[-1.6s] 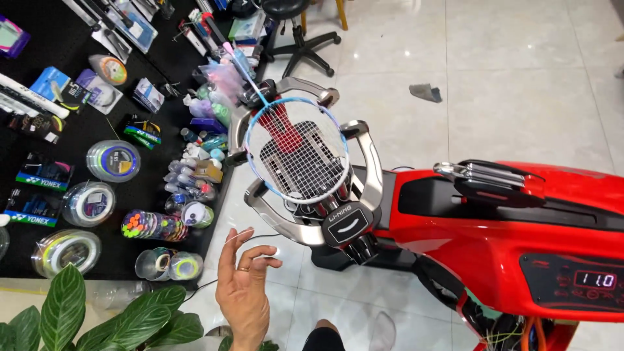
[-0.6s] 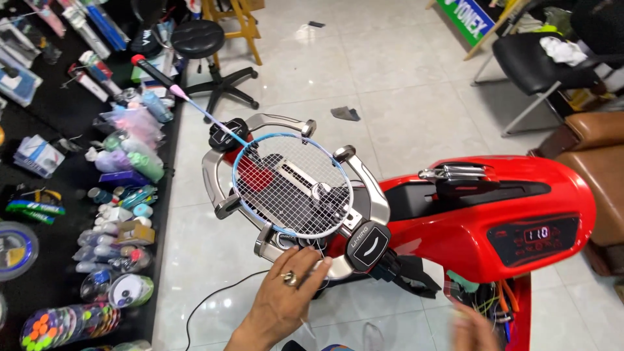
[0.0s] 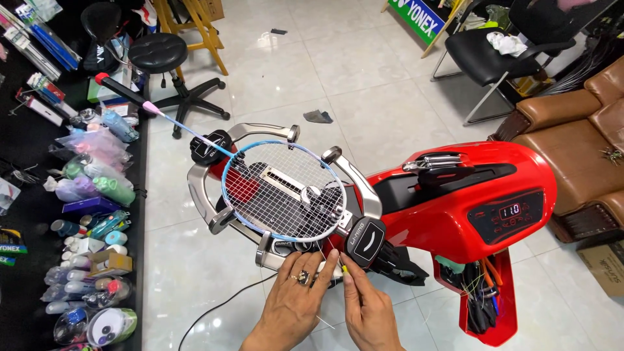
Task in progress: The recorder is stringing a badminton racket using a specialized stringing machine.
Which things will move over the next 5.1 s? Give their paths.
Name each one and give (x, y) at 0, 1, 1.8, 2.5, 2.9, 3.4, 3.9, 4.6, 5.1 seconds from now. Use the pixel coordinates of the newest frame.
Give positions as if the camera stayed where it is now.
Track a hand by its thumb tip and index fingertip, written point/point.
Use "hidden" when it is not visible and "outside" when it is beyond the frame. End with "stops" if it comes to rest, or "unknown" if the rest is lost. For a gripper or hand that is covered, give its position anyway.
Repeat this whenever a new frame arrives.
blue and pink badminton racket: (265, 177) (258, 180) (259, 180) (274, 168) stops
silver and black racket mounting turntable: (287, 200) (280, 199) (277, 201) (300, 194) (305, 191) stops
yellow-handled awl: (344, 267) (327, 250) (319, 247) (408, 254) (385, 209) (391, 248) (381, 178) (379, 178) (385, 176)
white racket string: (320, 317) (314, 254) (314, 256) (332, 276) (358, 286) (376, 272) (328, 240) (323, 234) (323, 233)
left hand: (313, 287)/(333, 250) (313, 283)/(321, 248) (321, 285)/(322, 253) (342, 314)/(340, 295) (354, 292)/(348, 282) (378, 280)/(370, 275) (334, 241)/(327, 242) (329, 236)/(321, 236) (327, 234)/(322, 237)
right hand: (344, 279)/(343, 258) (340, 286)/(335, 248) (331, 266)/(332, 237) (409, 259)/(399, 255) (383, 214)/(376, 219) (380, 265)/(379, 266) (362, 181)/(361, 175) (360, 181)/(358, 178) (365, 180)/(360, 173)

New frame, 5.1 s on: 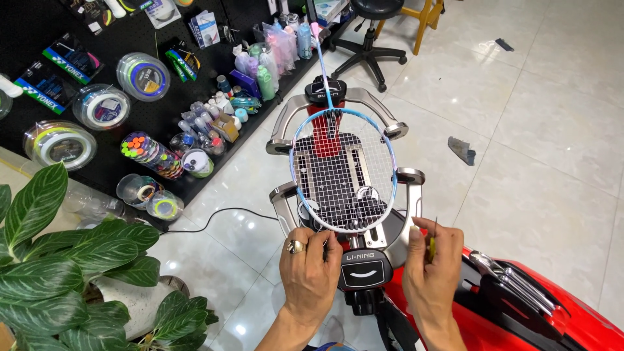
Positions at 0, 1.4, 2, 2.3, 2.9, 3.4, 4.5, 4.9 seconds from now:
blue and pink badminton racket: (338, 148) (332, 149) (333, 152) (335, 151) (339, 151) (341, 153) (334, 132) (338, 143)
silver and black racket mounting turntable: (344, 185) (336, 184) (338, 185) (339, 185) (345, 186) (345, 188) (331, 160) (336, 169)
yellow-handled awl: (432, 244) (362, 192) (377, 208) (379, 207) hidden hidden (459, 215) outside
white racket string: (330, 232) (328, 232) (329, 232) (330, 231) (334, 222) (330, 224) (393, 197) (334, 216)
left hand: (333, 237)/(326, 234) (336, 241)/(329, 238) (333, 241)/(329, 235) (334, 240)/(329, 238) (338, 238)/(333, 234) (337, 242)/(333, 233) (377, 198)/(384, 210) (330, 215)/(336, 216)
right hand: (409, 229)/(413, 220) (350, 200)/(343, 208) (369, 186)/(354, 202) (373, 185)/(357, 200) (343, 208)/(341, 200) (334, 224)/(341, 213) (439, 195)/(444, 202) outside

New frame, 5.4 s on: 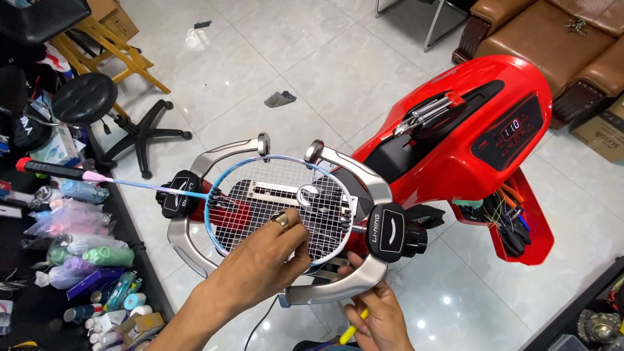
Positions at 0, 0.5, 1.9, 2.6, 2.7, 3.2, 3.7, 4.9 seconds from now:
yellow-handled awl: (357, 324) (337, 317) (331, 314) (322, 308) (323, 308) (329, 310) hidden (347, 313)
white racket string: (310, 246) (323, 248) (327, 250) (334, 237) (333, 237) (318, 222) (325, 200) (318, 245)
left hand: (307, 255)/(302, 246) (316, 261)/(313, 256) (313, 256)/(326, 249) (324, 247)/(338, 233) (325, 248)/(340, 234) (322, 226)/(324, 220) (315, 176)/(318, 164) (312, 245)/(322, 233)
right hand: (359, 283)/(354, 259) (349, 262)/(341, 243) (351, 264)/(342, 261) (346, 256)/(340, 252) (347, 256)/(339, 252) (347, 257)/(338, 251) (354, 294)/(347, 294) (345, 280)/(338, 264)

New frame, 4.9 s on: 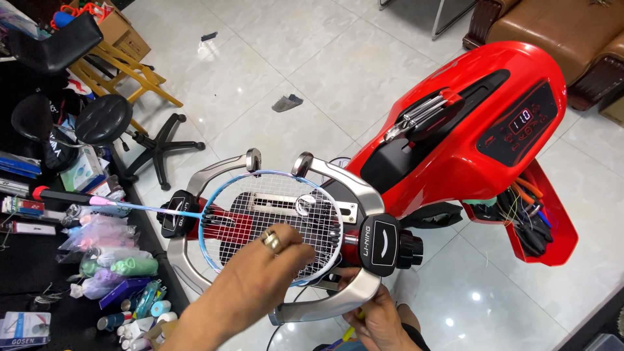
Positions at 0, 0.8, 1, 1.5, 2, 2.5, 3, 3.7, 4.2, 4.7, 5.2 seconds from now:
yellow-handled awl: (352, 329) (329, 327) (329, 329) (324, 330) (347, 332) (351, 334) (335, 331) hidden hidden hidden hidden
white racket string: (316, 261) (328, 268) (329, 269) (330, 269) (340, 263) (338, 263) (333, 257) (336, 258) stops
left hand: (302, 267)/(311, 254) (315, 287)/(326, 263) (314, 286)/(325, 266) (314, 283)/(328, 267) (317, 263)/(332, 248) (334, 270)/(340, 261) (328, 262)/(329, 251) (333, 262)/(331, 256) (332, 261)/(331, 255) (337, 259)/(333, 255) (335, 256)/(340, 254)
right hand: (349, 294)/(342, 277) (345, 277)/(336, 257) (343, 278)/(337, 259) (345, 273)/(336, 267) (366, 283)/(359, 270) (364, 287)/(360, 270) (357, 272)/(346, 258) (356, 265)/(347, 267) (350, 269)/(346, 264) stops

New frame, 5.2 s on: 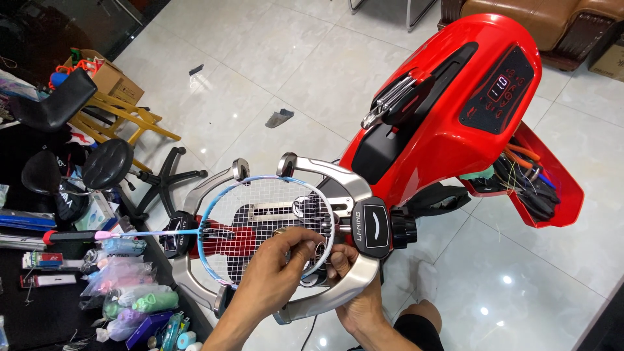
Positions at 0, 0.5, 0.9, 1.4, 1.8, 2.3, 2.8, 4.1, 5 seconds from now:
white racket string: (321, 248) (321, 249) (316, 243) (319, 249) (318, 247) (319, 245) (316, 242) (316, 246) (293, 251)
left hand: (313, 243)/(319, 242) (318, 252)/(318, 248) (308, 244)/(307, 240) (303, 244)/(302, 246) (308, 248)/(305, 248) (310, 247)/(306, 247) (310, 245)/(306, 244) (310, 247)/(312, 243) (288, 252)/(280, 247)
right hand: (336, 255)/(335, 253) (336, 254)/(334, 252) (340, 260)/(336, 253) (343, 261)/(334, 257) (351, 262)/(341, 254) (342, 256)/(336, 254) (339, 251)/(334, 249) (340, 253)/(329, 255) (296, 246)/(296, 240)

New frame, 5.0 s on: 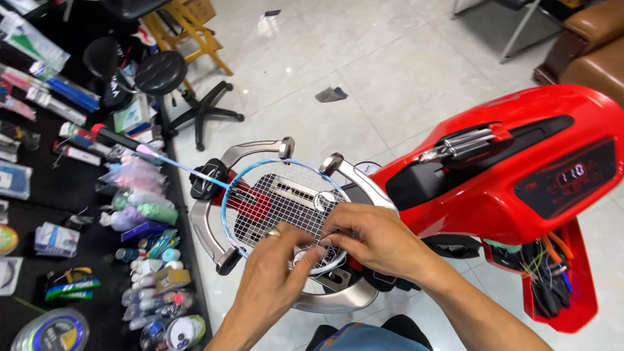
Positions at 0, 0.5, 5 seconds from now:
left hand: (315, 246)/(309, 237) (314, 251)/(314, 254) (320, 284)/(320, 278)
right hand: (326, 244)/(327, 237) (325, 241)/(332, 237) (392, 308)/(387, 329)

